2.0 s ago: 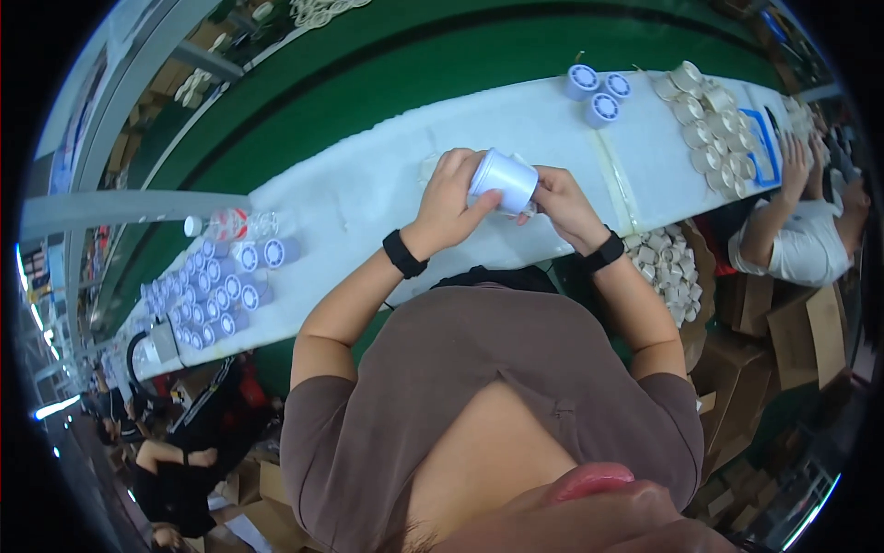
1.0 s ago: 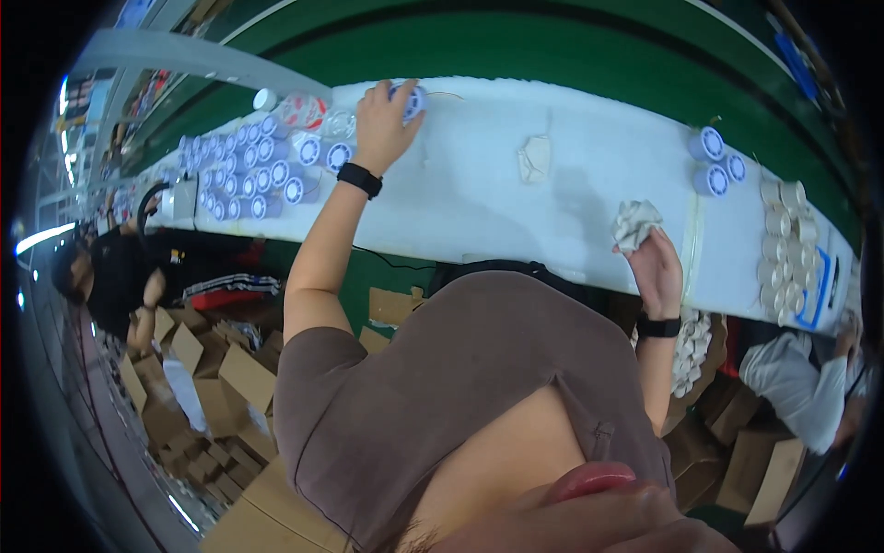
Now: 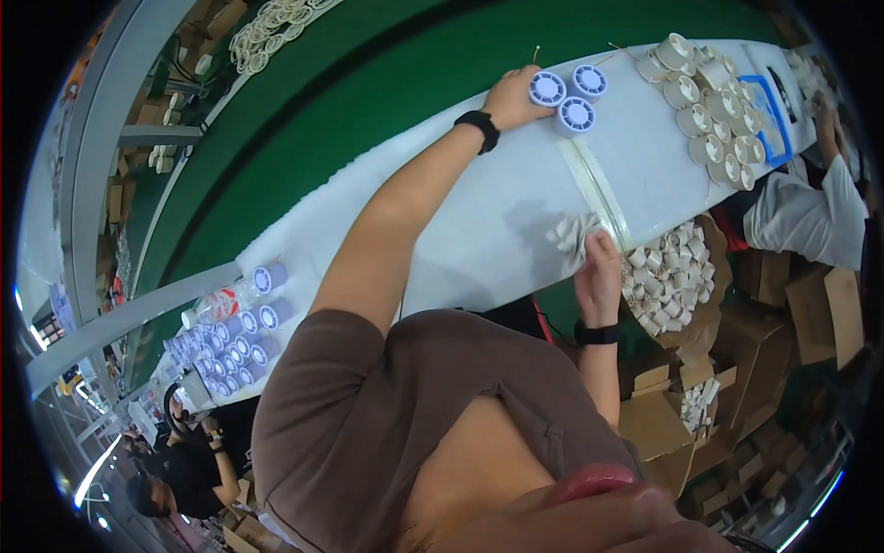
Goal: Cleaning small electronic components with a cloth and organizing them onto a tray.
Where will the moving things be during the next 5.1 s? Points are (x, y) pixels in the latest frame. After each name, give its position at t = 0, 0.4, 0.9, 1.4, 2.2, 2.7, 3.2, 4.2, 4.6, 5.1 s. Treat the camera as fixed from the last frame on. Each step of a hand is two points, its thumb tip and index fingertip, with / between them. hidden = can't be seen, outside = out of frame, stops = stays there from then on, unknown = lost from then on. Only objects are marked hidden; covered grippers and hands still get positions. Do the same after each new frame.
lavender cylindrical component with wires: (546, 91) (481, 216) (473, 226) (454, 234) (448, 256) (436, 256) (371, 303) (216, 312) hidden hidden
crumpled white cloth: (575, 235) (463, 230) (453, 239) (440, 251) (404, 277) (466, 225) (429, 321) (368, 277) (411, 258) (591, 255)
left hand: (551, 111)/(542, 71) (487, 237)/(475, 201) (483, 240)/(472, 195) (447, 219)/(453, 225) (395, 228)/(440, 263) (374, 278)/(406, 245) (376, 321)/(331, 282) (222, 316)/(209, 315) (304, 249)/(324, 236) (578, 142)/(567, 106)
right hand: (589, 230)/(581, 222) (476, 233)/(477, 228) (482, 223)/(487, 223) (456, 256)/(458, 242) (440, 272)/(406, 259) (467, 250)/(449, 233) (422, 301)/(405, 306) (379, 271)/(362, 270) (433, 236)/(416, 235) (598, 257)/(594, 242)

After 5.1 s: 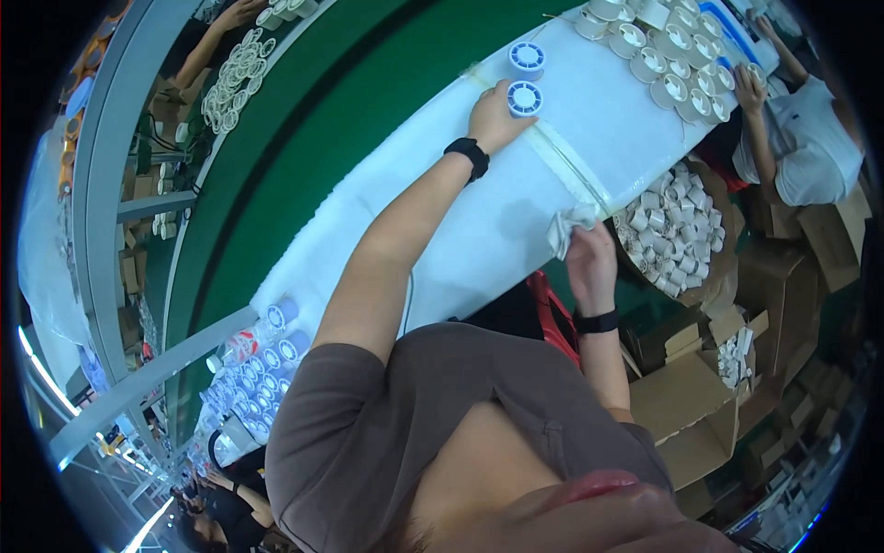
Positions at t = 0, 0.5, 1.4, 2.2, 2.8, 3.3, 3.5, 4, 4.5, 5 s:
lavender cylindrical component with wires: (524, 100) (460, 205) (319, 332) (288, 371) (269, 388) (231, 414) (222, 369) (236, 355) hidden hidden
crumpled white cloth: (569, 228) (460, 187) (320, 300) (288, 357) (276, 362) (301, 365) (323, 347) (346, 307) (385, 260) (577, 225)
left hand: (535, 121)/(515, 89) (474, 216)/(449, 188) (308, 323)/(315, 305) (268, 347)/(301, 346) (256, 388)/(261, 358) (238, 394)/(221, 394) (230, 354)/(217, 356) (241, 339)/(232, 337) (310, 332)/(309, 296) (536, 85)/(510, 54)
right hand: (577, 228)/(569, 214) (466, 217)/(455, 186) (321, 320)/(332, 300) (300, 358)/(279, 355) (283, 371)/(274, 358) (294, 354)/(290, 362) (330, 351)/(322, 345) (352, 305)/(348, 303) (385, 242)/(367, 246) (573, 233)/(563, 225)

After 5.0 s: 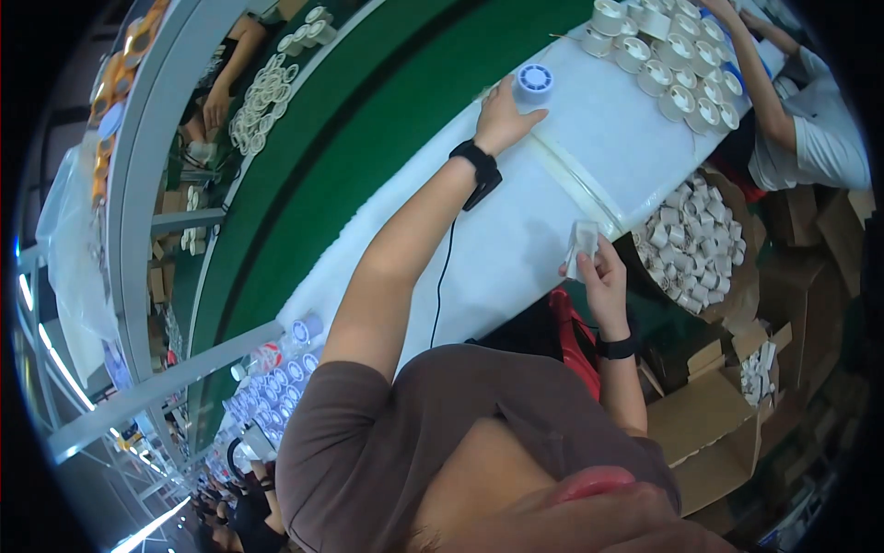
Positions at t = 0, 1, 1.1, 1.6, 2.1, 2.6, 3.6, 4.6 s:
lavender cylindrical component with wires: (533, 84) (374, 302) (357, 319) (324, 375) (330, 378) (327, 370) (376, 376) (315, 406)
crumpled white cloth: (583, 246) (368, 272) (348, 310) (323, 337) (336, 340) (312, 379) (359, 373) hidden
left hand: (540, 109)/(513, 81) (387, 308)/(359, 289) (372, 320)/(343, 307) (338, 371)/(322, 367) (346, 377)/(326, 369) (318, 375)/(334, 358) (359, 350)/(380, 377) (302, 411)/(304, 387)
right hand: (579, 254)/(570, 246) (375, 280)/(385, 278) (356, 316)/(363, 311) (320, 336)/(325, 334) (347, 350)/(347, 345) (323, 367)/(305, 363) (365, 365)/(352, 367) (322, 386)/(324, 380)

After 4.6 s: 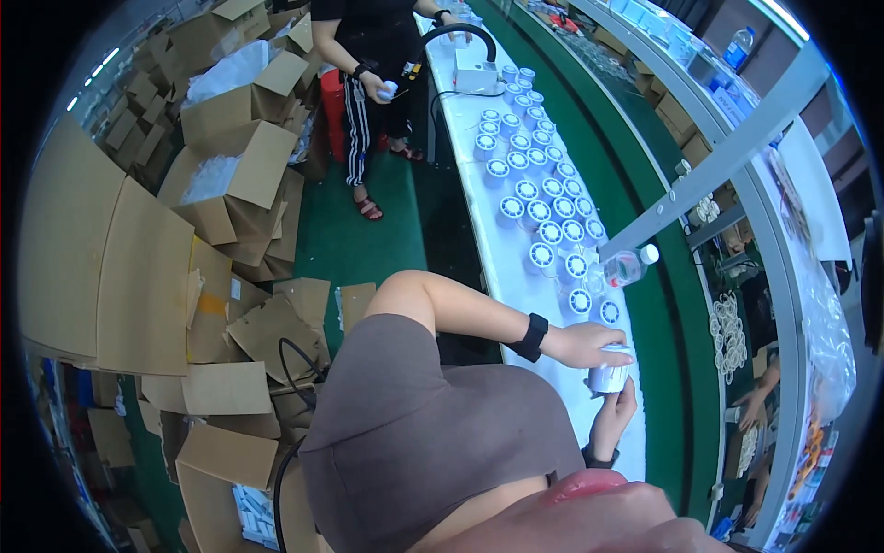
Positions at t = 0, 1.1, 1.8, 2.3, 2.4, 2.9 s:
lavender cylindrical component with wires: (608, 314) (608, 314) (608, 314) (607, 311) (608, 313) (583, 172)
lavender cylindrical component with wires: (609, 369) (589, 227) (587, 197) (607, 189) (607, 189) hidden
crumpled white cloth: hidden (621, 409) (560, 426) hidden hidden hidden
left hand: (623, 365)/(619, 355) (591, 244)/(590, 221) (587, 210)/(593, 195) (575, 207)/(575, 206) (554, 229)/(554, 229) (468, 329)/(469, 321)
right hand: (614, 382)/(610, 375) (637, 409)/(624, 400) (580, 422)/(580, 415) (599, 323)/(624, 310) (596, 322)/(618, 308) (581, 183)/(598, 174)

